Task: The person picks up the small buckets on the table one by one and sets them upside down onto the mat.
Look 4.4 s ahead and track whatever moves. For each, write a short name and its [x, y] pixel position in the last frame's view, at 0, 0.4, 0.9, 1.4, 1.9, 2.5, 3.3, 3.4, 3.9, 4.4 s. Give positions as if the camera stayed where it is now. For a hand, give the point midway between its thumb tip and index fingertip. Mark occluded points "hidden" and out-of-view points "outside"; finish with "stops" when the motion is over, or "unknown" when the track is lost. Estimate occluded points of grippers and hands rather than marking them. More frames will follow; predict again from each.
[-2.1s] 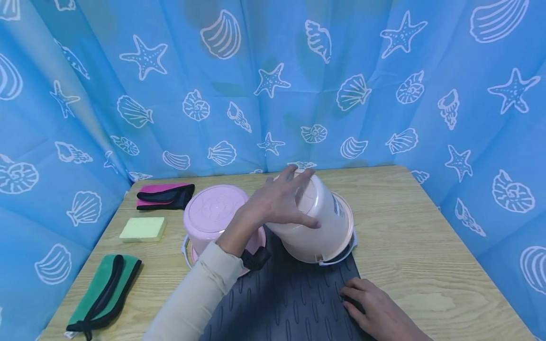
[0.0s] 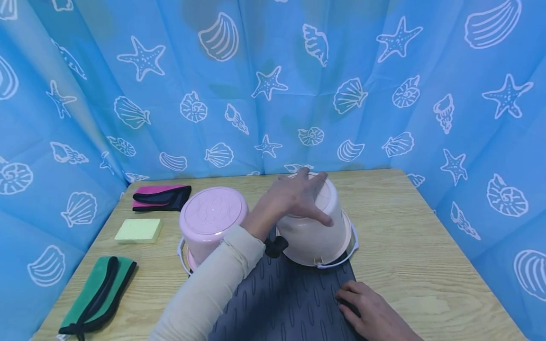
left hand: [331, 195] [335, 197] [337, 198] [340, 200] [342, 200] [346, 202] [348, 202] [348, 202] [337, 211] [320, 226]

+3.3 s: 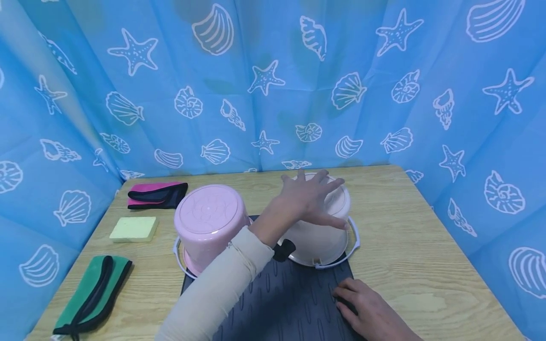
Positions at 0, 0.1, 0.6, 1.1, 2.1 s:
left hand: [346, 200] [346, 200] [335, 209] [318, 225] [260, 277]

